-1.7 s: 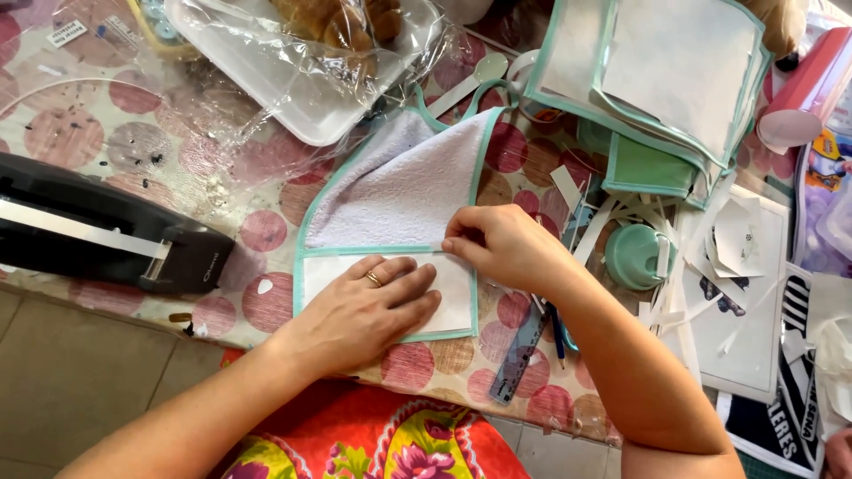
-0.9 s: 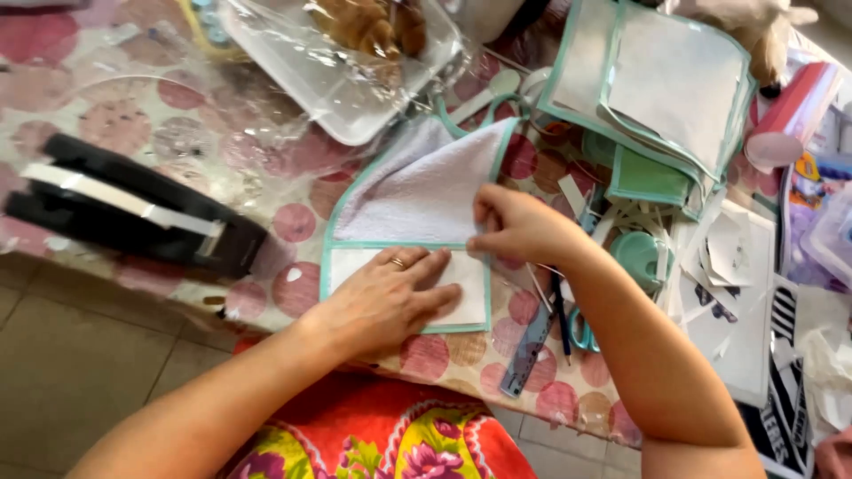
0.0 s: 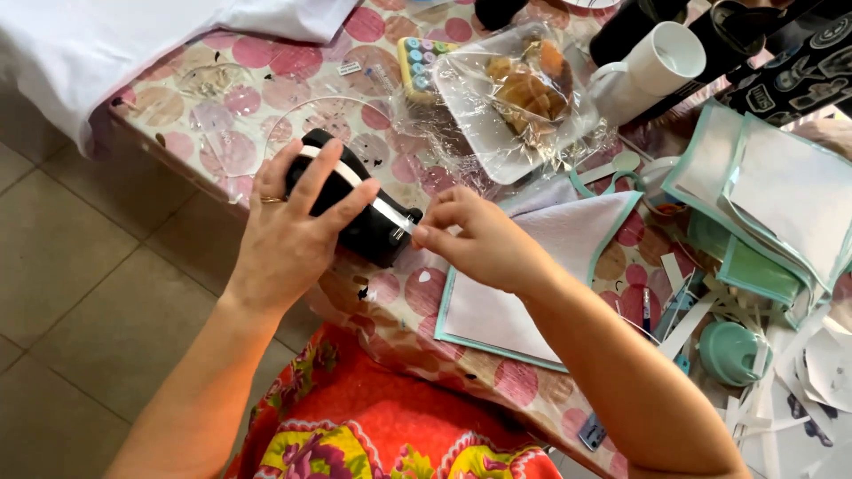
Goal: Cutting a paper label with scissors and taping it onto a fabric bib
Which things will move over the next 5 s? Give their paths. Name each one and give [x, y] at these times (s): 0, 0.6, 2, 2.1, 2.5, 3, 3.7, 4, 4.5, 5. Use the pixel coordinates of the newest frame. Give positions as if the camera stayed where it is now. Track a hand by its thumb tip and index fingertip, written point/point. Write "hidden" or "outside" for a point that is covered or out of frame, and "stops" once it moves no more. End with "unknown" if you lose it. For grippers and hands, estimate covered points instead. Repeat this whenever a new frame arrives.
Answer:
left hand: [346, 207]/[373, 188] [378, 268]/[387, 264] [445, 349]/[454, 323] [416, 324]/[419, 297] [352, 213]/[366, 184] [354, 215]/[379, 199] [455, 372]/[470, 348] [452, 365]/[459, 343] [455, 363]/[467, 340] [449, 354]/[474, 334]
right hand: [415, 230]/[417, 245] [476, 260]/[449, 245] [471, 272]/[473, 267] [465, 262]/[467, 262] [400, 214]/[405, 228] [430, 240]/[442, 243] [490, 339]/[490, 335] [482, 339]/[484, 341] [481, 339]/[487, 342] [519, 303]/[519, 288]

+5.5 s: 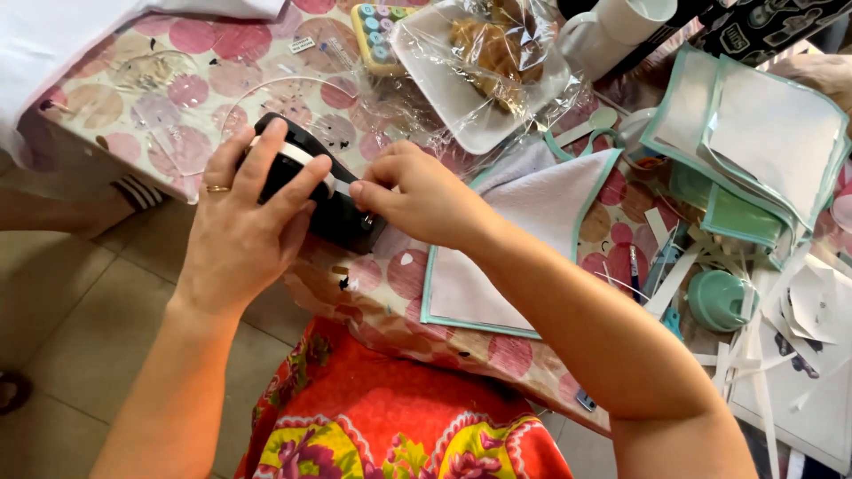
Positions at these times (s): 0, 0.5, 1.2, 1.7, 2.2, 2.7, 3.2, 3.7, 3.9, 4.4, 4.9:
left hand: [310, 196]/[326, 164] [308, 203]/[348, 181] [520, 312]/[540, 299] [519, 319]/[536, 321] [517, 316]/[539, 327] [445, 272]/[461, 260] [301, 195]/[325, 166] [308, 205]/[347, 186] [309, 205]/[349, 185] [537, 301]/[561, 292] [553, 303]/[566, 301]
right hand: [354, 186]/[369, 210] [413, 228]/[414, 234] [590, 310]/[586, 303] [555, 324]/[560, 328] [562, 327]/[572, 321] [539, 221]/[532, 220] [355, 200]/[361, 208] [387, 213]/[402, 217] [432, 239]/[434, 241] [608, 307]/[613, 275] [577, 300]/[596, 293]

